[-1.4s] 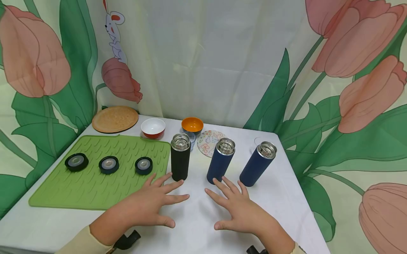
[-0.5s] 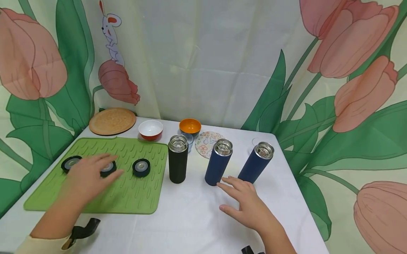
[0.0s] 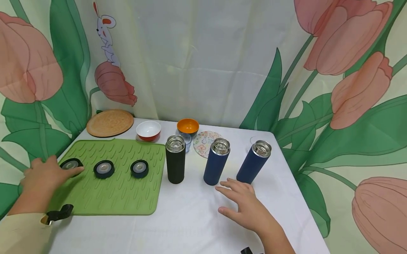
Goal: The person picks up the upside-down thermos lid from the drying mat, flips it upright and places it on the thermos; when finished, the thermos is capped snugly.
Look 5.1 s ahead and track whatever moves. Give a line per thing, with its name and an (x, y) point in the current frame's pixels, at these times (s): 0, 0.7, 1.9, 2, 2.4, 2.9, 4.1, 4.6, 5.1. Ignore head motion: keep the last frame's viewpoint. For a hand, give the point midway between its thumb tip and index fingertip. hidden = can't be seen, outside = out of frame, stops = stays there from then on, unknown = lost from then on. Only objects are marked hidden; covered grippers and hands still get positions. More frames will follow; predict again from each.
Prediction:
black thermos lid with silver top: (71, 166) (72, 166) (118, 174) (124, 177) (148, 185) (168, 193) (188, 203) stops
left hand: (68, 164) (71, 170) (121, 176) (127, 178) (151, 186) (173, 196) (192, 207) (185, 198) (188, 199)
right hand: (219, 200) (219, 199) (215, 204) (214, 204) (210, 204) (203, 201) (191, 206) stops

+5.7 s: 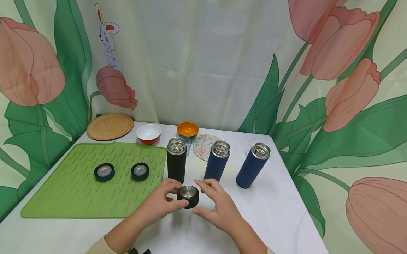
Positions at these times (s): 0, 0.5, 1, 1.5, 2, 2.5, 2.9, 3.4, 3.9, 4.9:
black thermos lid with silver top: (188, 196) (189, 201) (182, 207) (180, 207) (168, 154) (176, 141) stops
left hand: (190, 198) (193, 205) (188, 209) (185, 209) (172, 156) (179, 143) (178, 143) (178, 144) (181, 143) (182, 143)
right hand: (194, 196) (191, 203) (190, 168) (177, 160) stops

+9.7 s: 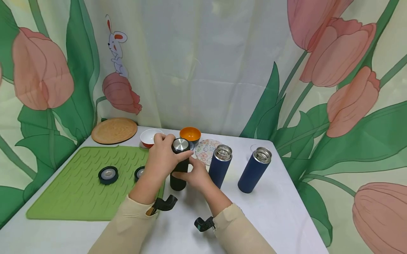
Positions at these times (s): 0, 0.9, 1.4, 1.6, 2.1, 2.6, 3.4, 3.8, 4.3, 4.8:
left hand: (185, 147) (185, 147) (186, 148) (185, 147) (184, 146) (185, 146) (185, 147) (184, 147) (182, 148) (177, 153)
right hand: (178, 165) (179, 166) (178, 164) (179, 164) (178, 166) (177, 165) (177, 165) (177, 165) (178, 167) (185, 173)

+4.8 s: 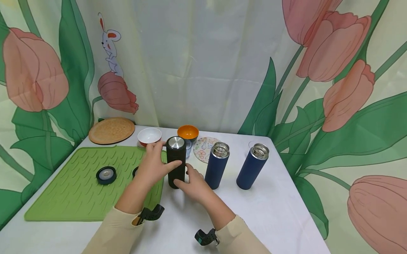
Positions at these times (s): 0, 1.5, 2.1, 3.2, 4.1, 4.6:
navy blue thermos lid: (106, 175) hidden (106, 175) (126, 173) (167, 192) (173, 189)
left hand: (174, 152) (129, 163) (103, 180) (125, 175) (167, 193) (174, 192)
right hand: (183, 171) (178, 161) (179, 161) (178, 161) (180, 162) (185, 176)

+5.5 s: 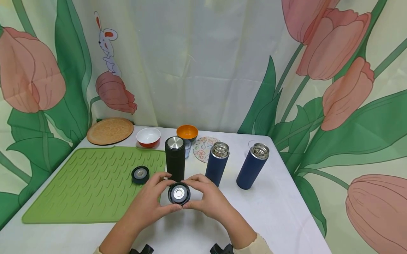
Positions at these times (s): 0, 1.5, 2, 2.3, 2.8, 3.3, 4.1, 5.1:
navy blue thermos lid: (179, 193) (176, 185) (183, 195) (185, 199) (184, 199) (184, 200) (203, 192) (221, 147)
left hand: (181, 196) (178, 187) (189, 198) (191, 202) (190, 201) (189, 202) (209, 194) (225, 147)
right hand: (183, 195) (188, 184) (185, 196) (188, 200) (216, 170) (226, 160) (218, 163) (217, 162)

